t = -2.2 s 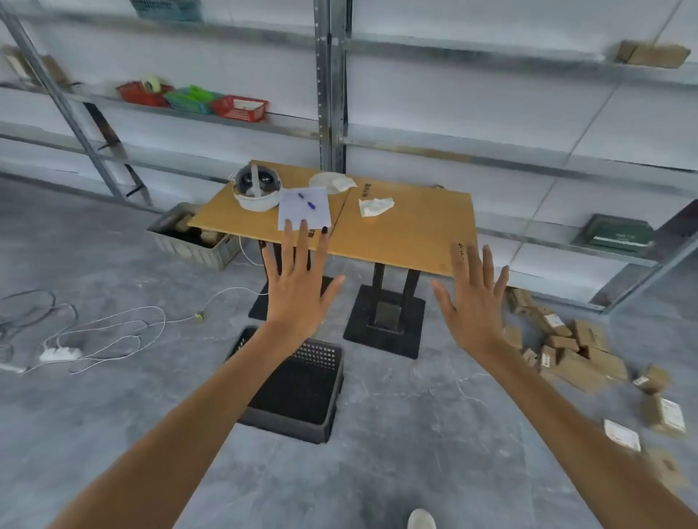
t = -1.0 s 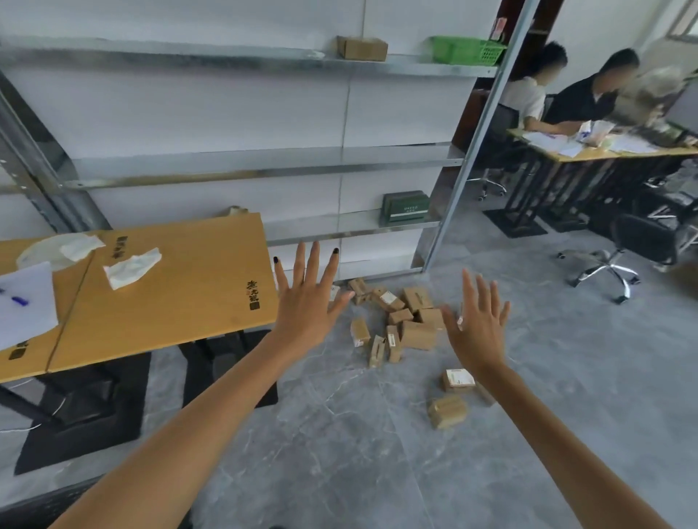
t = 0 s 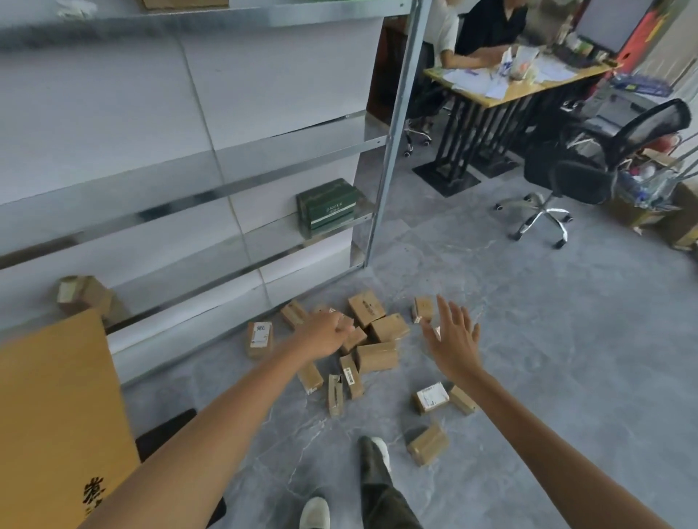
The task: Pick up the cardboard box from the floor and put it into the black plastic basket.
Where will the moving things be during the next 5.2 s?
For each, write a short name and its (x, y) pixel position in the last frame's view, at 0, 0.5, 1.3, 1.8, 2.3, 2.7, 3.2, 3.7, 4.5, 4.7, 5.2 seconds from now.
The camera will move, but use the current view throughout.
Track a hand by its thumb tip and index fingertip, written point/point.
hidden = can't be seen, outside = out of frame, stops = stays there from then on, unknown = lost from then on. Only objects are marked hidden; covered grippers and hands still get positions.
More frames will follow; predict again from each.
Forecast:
oblong cardboard box with blue-marked white label: (377, 357) (377, 357) (376, 355) (388, 336) (416, 167) (392, 122) (329, 257) (269, 480) hidden hidden hidden
left hand: (353, 325)/(345, 323) (377, 307)/(373, 316) (363, 353)/(360, 353) (367, 330)/(368, 325) (377, 150)/(380, 154) (336, 97)/(310, 108) (259, 428)/(165, 295) outside unknown
right hand: (423, 319)/(439, 296) (433, 301)/(438, 294) (393, 349)/(399, 347) (406, 328)/(408, 330) (464, 148)/(458, 167) (480, 110)/(485, 123) (462, 278)/(466, 275) (445, 458)/(431, 295) unknown

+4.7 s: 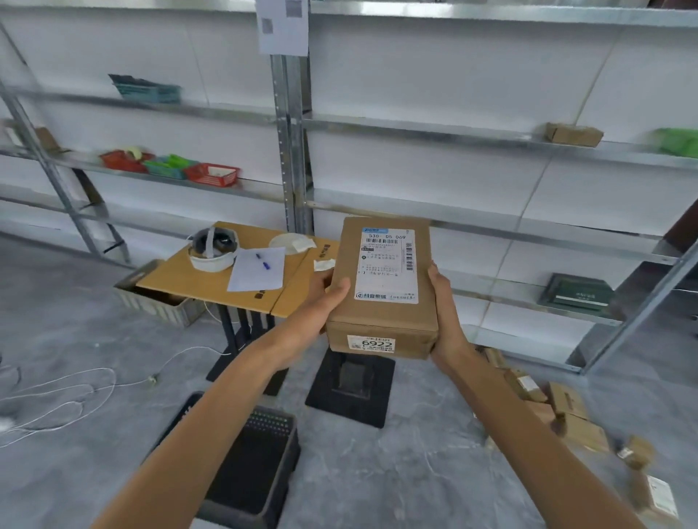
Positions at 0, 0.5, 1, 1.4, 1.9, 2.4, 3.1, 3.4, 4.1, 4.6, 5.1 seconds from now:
oblong cardboard box with blue-marked white label: (384, 286) (224, 293) (223, 230) (203, 239) (151, 260) (159, 332) (192, 419) (209, 440) (201, 416) (125, 315) hidden
left hand: (357, 274)/(348, 265) (230, 274)/(233, 278) (226, 236)/(216, 238) (204, 246)/(198, 248) (161, 271)/(158, 270) (155, 336)/(149, 336) (182, 427)/(175, 426) (203, 448)/(201, 452) (192, 422)/(195, 426) (187, 242)/(194, 244) (235, 205)/(245, 190)
right hand: (424, 266)/(405, 261) (308, 268)/(301, 267) (276, 238)/(275, 232) (238, 251)/(248, 244) (184, 276)/(202, 268) (177, 335)/(195, 339) (201, 417)/(220, 425) (219, 436)/(236, 438) (226, 431)/(234, 432) (208, 249)/(211, 249) (276, 222)/(284, 216)

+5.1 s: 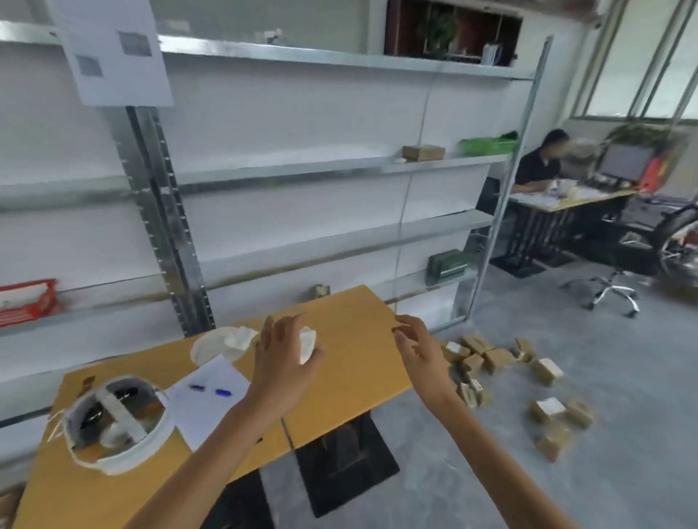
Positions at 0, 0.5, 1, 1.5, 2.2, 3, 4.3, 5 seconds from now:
taped cardboard box with handwritten number on label: (498, 359) (498, 359) (498, 359) (498, 359) (498, 359) (498, 359) (520, 268) (516, 181)
left hand: (320, 339)/(303, 310) (498, 333)/(463, 308) (562, 304)/(527, 289) (513, 269)/(492, 265) (519, 264)/(515, 275) (496, 334)/(494, 340) (511, 261)/(507, 268) (506, 172)/(503, 173)
right hand: (396, 332)/(392, 318) (600, 335)/(591, 324) outside/(688, 303) (644, 277)/(636, 278) (575, 260)/(570, 267) (535, 339)/(536, 344) (538, 265)/(535, 261) (536, 173)/(535, 171)

